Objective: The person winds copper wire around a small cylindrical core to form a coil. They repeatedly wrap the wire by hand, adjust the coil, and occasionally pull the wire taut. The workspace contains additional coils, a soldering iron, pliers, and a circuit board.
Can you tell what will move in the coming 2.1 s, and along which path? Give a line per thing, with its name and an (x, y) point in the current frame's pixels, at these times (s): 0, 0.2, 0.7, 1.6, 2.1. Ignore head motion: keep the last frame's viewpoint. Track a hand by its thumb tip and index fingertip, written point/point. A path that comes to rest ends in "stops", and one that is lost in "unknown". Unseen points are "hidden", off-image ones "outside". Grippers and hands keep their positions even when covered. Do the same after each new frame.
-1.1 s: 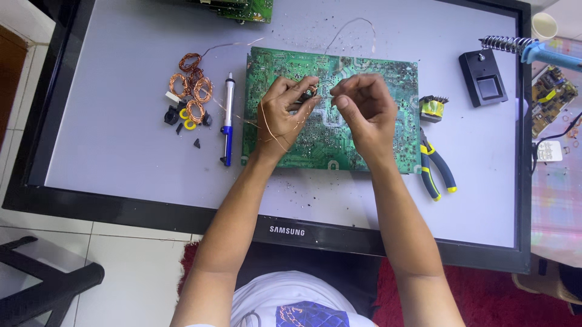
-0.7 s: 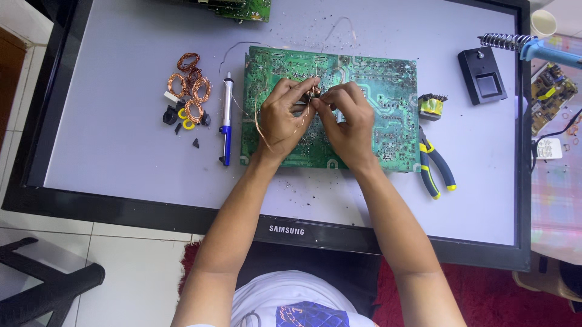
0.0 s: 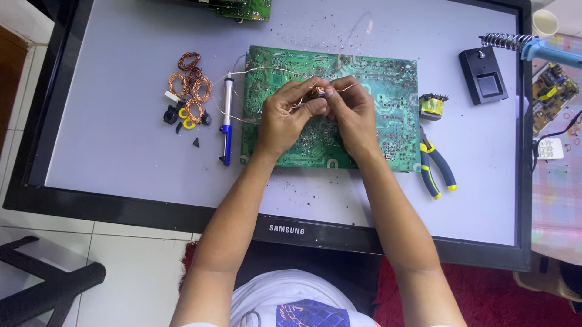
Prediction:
long copper wire strand: (344, 89) (362, 85) (370, 89) (330, 94) (336, 113)
left hand: (325, 99)/(322, 75) (316, 98)/(314, 77) (317, 98)/(315, 76) (316, 99)/(314, 82) (320, 103)/(324, 100)
right hand: (326, 89)/(326, 92) (373, 71)/(376, 82) (352, 72)/(345, 85) (356, 74)/(341, 102) (326, 92)/(328, 97)

